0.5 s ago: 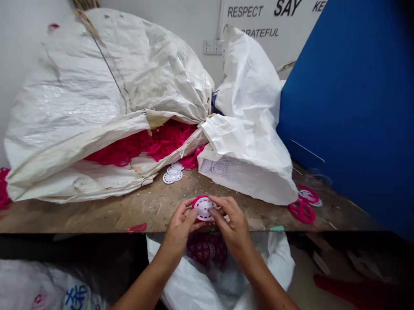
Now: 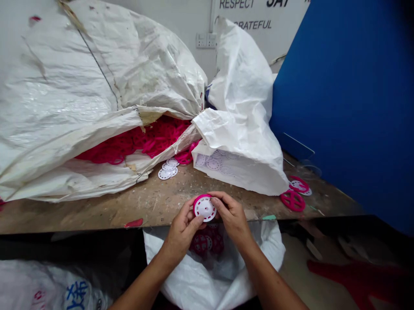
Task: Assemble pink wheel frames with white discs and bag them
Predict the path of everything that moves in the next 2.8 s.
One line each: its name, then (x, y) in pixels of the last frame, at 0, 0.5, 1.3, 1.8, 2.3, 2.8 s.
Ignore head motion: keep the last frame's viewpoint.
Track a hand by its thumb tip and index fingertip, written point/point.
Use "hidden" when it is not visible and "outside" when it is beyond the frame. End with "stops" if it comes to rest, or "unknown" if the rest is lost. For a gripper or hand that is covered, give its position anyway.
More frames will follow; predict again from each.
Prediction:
pair of pink wheel frames: hidden hidden hidden (145, 154) (191, 186) (176, 192)
left hand: (203, 212)/(201, 197) (204, 215)/(198, 199) (146, 155)/(151, 153) (144, 161)/(146, 162) (184, 192)/(183, 191) (177, 199)/(176, 198)
right hand: (212, 199)/(207, 196) (206, 209)/(204, 197) (224, 173)/(223, 170) (233, 168)/(233, 165) (216, 190)/(214, 182) (211, 194)/(209, 187)

